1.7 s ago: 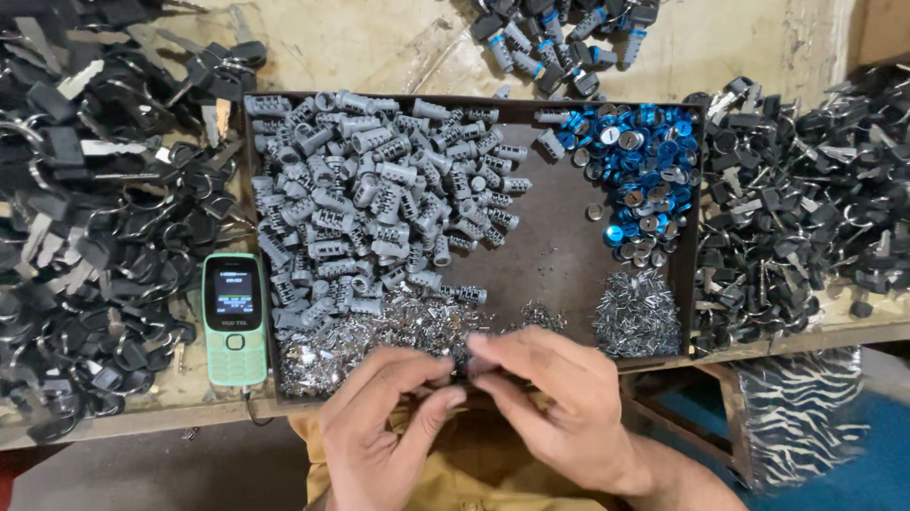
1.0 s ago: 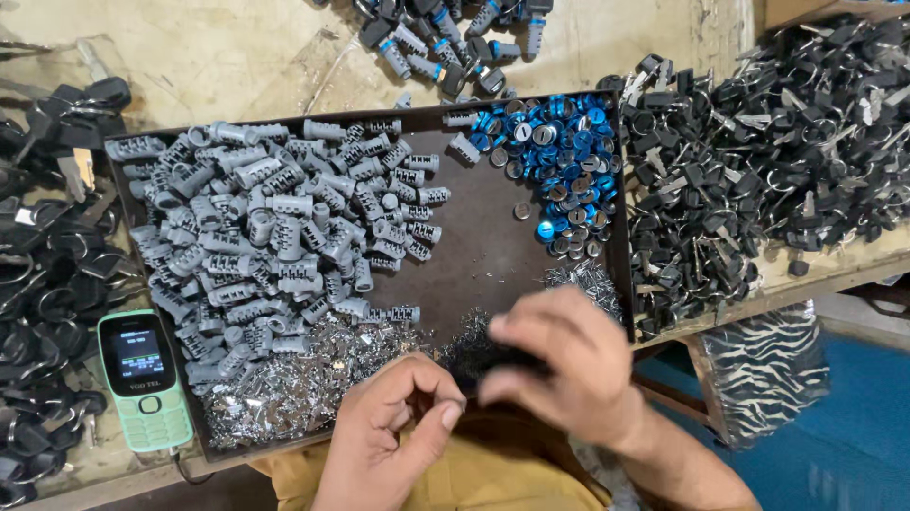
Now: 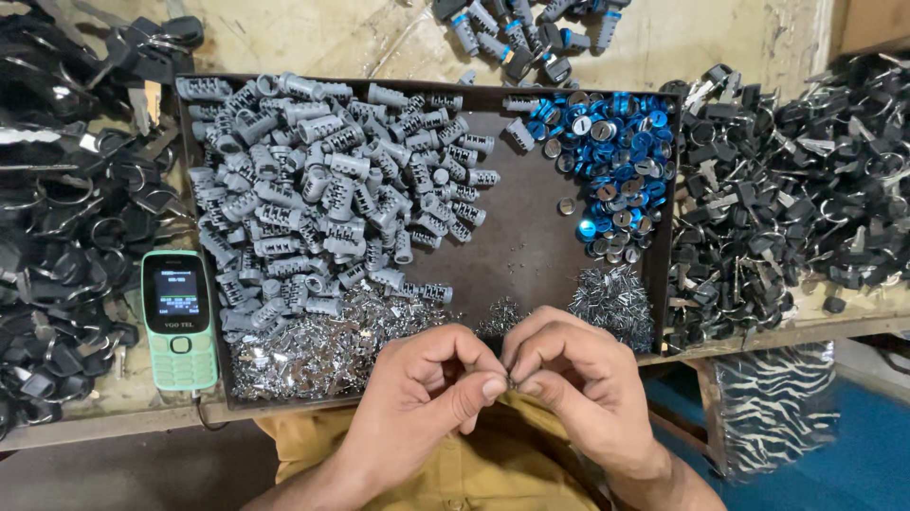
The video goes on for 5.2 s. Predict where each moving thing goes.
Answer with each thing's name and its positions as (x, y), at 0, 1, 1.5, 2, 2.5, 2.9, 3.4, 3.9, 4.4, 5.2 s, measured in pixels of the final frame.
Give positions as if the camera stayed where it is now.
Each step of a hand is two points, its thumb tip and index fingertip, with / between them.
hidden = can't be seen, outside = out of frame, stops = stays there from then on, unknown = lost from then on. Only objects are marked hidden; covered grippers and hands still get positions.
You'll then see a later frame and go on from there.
grey lock cylinder: (469, 213) (469, 213) (469, 213) (469, 213) (469, 213) (469, 213) (466, 212) (488, 352) (485, 367) (482, 362)
left hand: (496, 381)/(493, 384) (470, 376)/(463, 377) (474, 375)/(464, 379) (476, 356)/(479, 359) (476, 367)/(479, 366) (476, 361)/(470, 364) (450, 343)/(446, 350) (464, 357)/(458, 365) (470, 375)/(449, 377) (470, 362)/(455, 365)
right hand: (522, 381)/(523, 379) (584, 305)/(571, 299) (574, 303)/(559, 295) (493, 371)/(509, 361) (498, 375)/(512, 367) (496, 352)/(504, 327) (476, 230)/(465, 192) (500, 351)/(483, 324) (496, 356)/(486, 339) (499, 365)/(492, 346)

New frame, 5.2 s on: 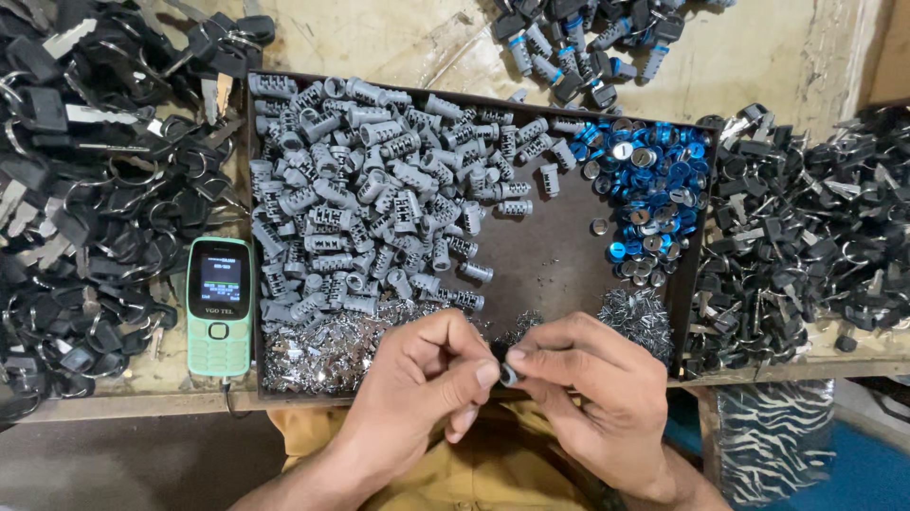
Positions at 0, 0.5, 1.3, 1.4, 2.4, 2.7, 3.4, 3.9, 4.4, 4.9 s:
grey lock cylinder: (508, 373) (483, 381) (515, 381) (505, 381) (486, 372) (487, 369) (487, 363) (489, 363) (492, 368) (504, 342)
blue lock cap: hidden hidden (520, 376) (509, 377) (493, 373) (493, 368) (494, 363) (495, 363) (502, 369) (517, 340)
black-headed keys on a ring: hidden hidden hidden hidden hidden hidden (734, 256) (844, 293) (547, 377) (550, 355)
left hand: (495, 372)/(479, 374) (478, 380)/(475, 375) (508, 391)/(504, 380) (505, 379)/(489, 355) (489, 378)/(489, 361) (492, 376)/(489, 356) (495, 371)/(493, 350) (496, 370)/(495, 349) (501, 369)/(508, 347) (505, 375)/(504, 329)
right hand: (524, 378)/(521, 358) (550, 315)/(560, 286) (524, 387)/(520, 357) (514, 415)/(510, 363) (790, 275)/(796, 248) (703, 273)/(711, 253) (720, 263)/(732, 230) (862, 303)/(849, 288) (552, 377)/(564, 381) (537, 339)/(549, 334)

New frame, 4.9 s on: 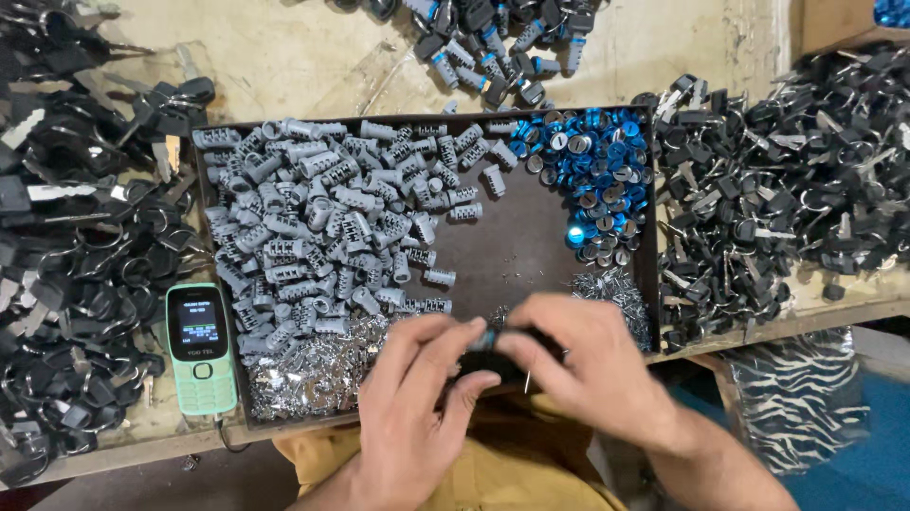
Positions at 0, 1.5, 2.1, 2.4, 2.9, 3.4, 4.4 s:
grey lock cylinder: (476, 342) (490, 225) stops
blue lock cap: (489, 338) (499, 214) stops
black-headed keys on a ring: (523, 348) (523, 193) stops
left hand: (480, 374)/(468, 329) (476, 404)/(472, 401) (463, 382)/(454, 390) (481, 371)/(474, 379) (479, 378)/(475, 379) (487, 374)/(481, 378) (475, 398)/(470, 395)
right hand: (510, 335)/(520, 328) (492, 410)/(503, 359) (531, 299)/(536, 285) (500, 376)/(503, 365) (500, 382)/(502, 366) (513, 362)/(514, 341) (639, 334)/(634, 316)

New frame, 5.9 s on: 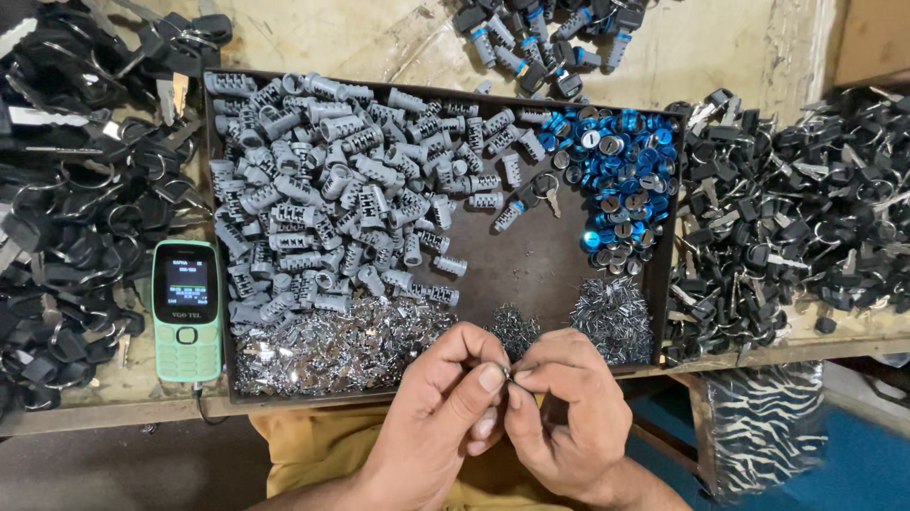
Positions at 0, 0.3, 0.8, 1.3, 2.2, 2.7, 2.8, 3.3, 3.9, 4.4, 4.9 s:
grey lock cylinder: (449, 264) (449, 264) (449, 264) (496, 358) (502, 378) (499, 371) (493, 375) stops
blue lock cap: hidden hidden hidden hidden hidden hidden hidden hidden hidden (578, 302) (503, 374)
left hand: (491, 369)/(495, 377) (495, 374)/(496, 376) (456, 358)/(458, 361) (474, 359)/(466, 369) (489, 383)/(471, 383) (478, 368)/(466, 378) (480, 369)/(468, 379) (486, 378)/(462, 378) (481, 368)/(481, 361) (485, 389)/(483, 376) (497, 383)/(482, 374)
right hand: (512, 378)/(531, 369) (506, 379)/(529, 371) (529, 295)/(546, 274) (511, 364)/(519, 339) (505, 370)/(515, 353) (510, 365)/(518, 354) (501, 371)/(517, 358) (500, 378)/(512, 367) (492, 370)/(520, 349) (593, 303)/(590, 287) (508, 389)/(503, 359)

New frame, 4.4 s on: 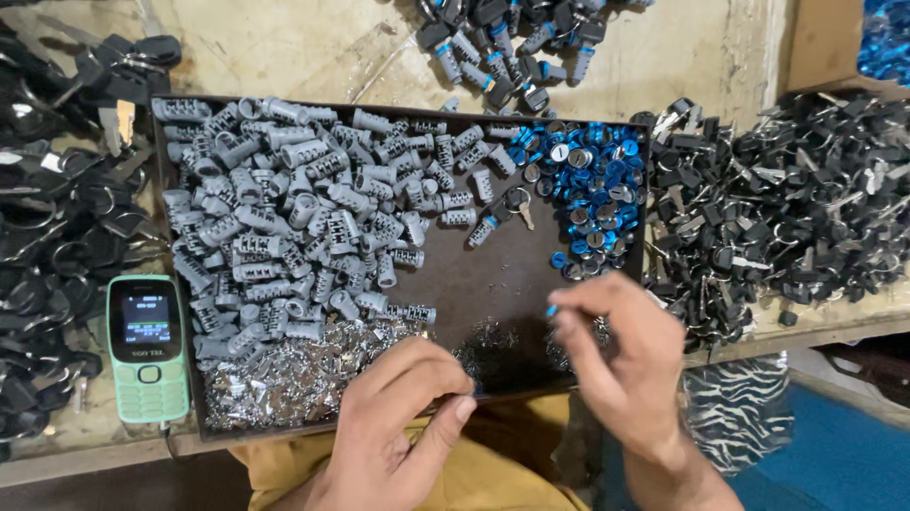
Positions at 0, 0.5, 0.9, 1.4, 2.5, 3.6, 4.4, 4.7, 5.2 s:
grey lock cylinder: (481, 233) (481, 233) (481, 233) (495, 220) hidden hidden hidden hidden hidden
grey lock cylinder: (471, 390) (472, 395) (453, 387) (431, 378) hidden (423, 391) (424, 408) (434, 287) outside
blue lock cap: (552, 311) (481, 387) (463, 382) (438, 377) hidden (436, 393) (441, 409) (469, 414) hidden
black-headed keys on a ring: (518, 202) (518, 202) (518, 202) (534, 218) (502, 403) (465, 398) (472, 410) (475, 302) outside
left hand: (462, 404)/(460, 393) (474, 399)/(459, 392) (456, 390)/(460, 377) (435, 380)/(437, 364) (432, 421)/(451, 391) (430, 387)/(439, 383) (437, 420)/(434, 396) (450, 419)/(460, 393) (430, 454)/(418, 373)
right hand: (566, 310)/(562, 295) (487, 401)/(480, 372) (454, 416)/(458, 375) (550, 229)/(569, 200) (481, 415)/(496, 403) (464, 416)/(449, 368) (486, 407)/(459, 378) (445, 441)/(432, 325) (492, 311)/(517, 183)

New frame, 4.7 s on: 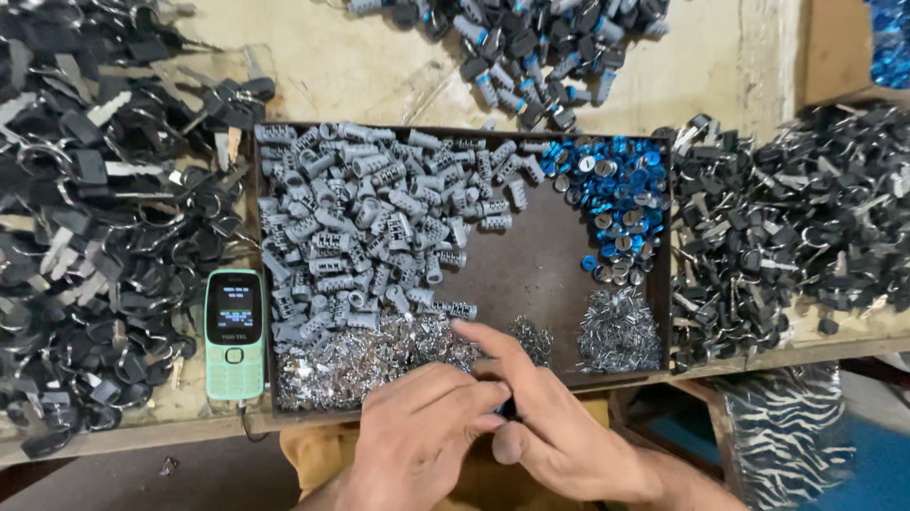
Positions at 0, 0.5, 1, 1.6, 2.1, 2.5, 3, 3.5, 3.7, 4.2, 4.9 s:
grey lock cylinder: (478, 279) outside hidden hidden hidden hidden hidden hidden hidden hidden hidden
black-headed keys on a ring: (513, 293) outside hidden hidden hidden hidden hidden hidden hidden hidden hidden
left hand: (490, 412)/(500, 383) (473, 439)/(460, 369) (419, 382)/(413, 366) (419, 369)/(409, 352) (456, 420)/(450, 419) (482, 413)/(477, 408) (460, 397)/(454, 396) (501, 379)/(495, 385) (504, 373)/(498, 382) (497, 379)/(493, 383) (471, 391)/(469, 390)
right hand: (486, 432)/(472, 325) (530, 297)/(549, 183) (448, 374)/(436, 350) (457, 355)/(434, 330) (471, 434)/(475, 423) (515, 386)/(529, 336) (550, 278)/(551, 268) (526, 382)/(529, 366) (517, 381)/(523, 365) (525, 375)/(521, 363) (620, 349)/(618, 337)

